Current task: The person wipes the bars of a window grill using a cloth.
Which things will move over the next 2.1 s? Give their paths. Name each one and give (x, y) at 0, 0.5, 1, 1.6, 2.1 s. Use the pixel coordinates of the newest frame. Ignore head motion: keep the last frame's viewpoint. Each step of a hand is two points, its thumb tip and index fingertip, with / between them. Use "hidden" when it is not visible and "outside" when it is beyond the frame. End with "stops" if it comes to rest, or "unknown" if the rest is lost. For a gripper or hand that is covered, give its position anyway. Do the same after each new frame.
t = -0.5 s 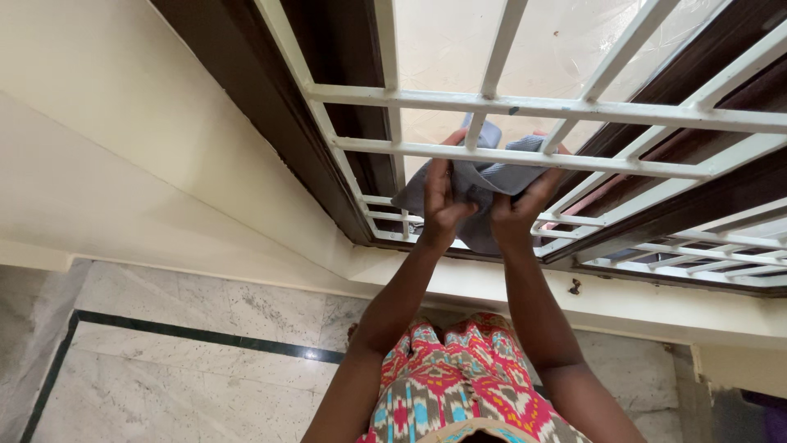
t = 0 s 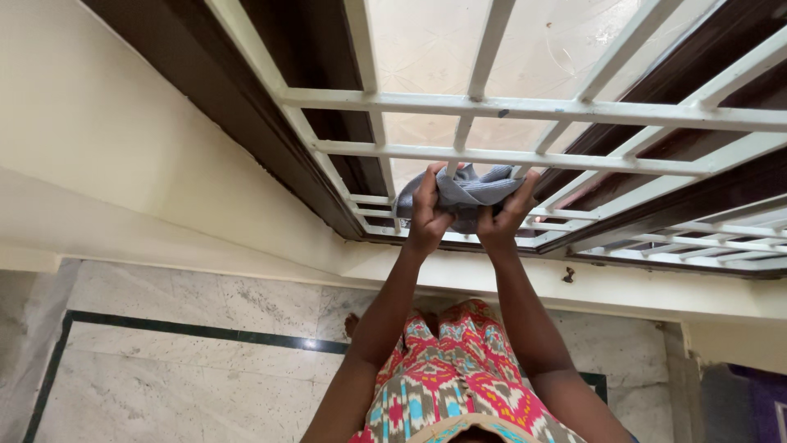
right hand: (489, 193)/(514, 169) (486, 193)/(514, 170) (484, 191)/(509, 174) (490, 211)/(518, 170) (493, 213)/(520, 170)

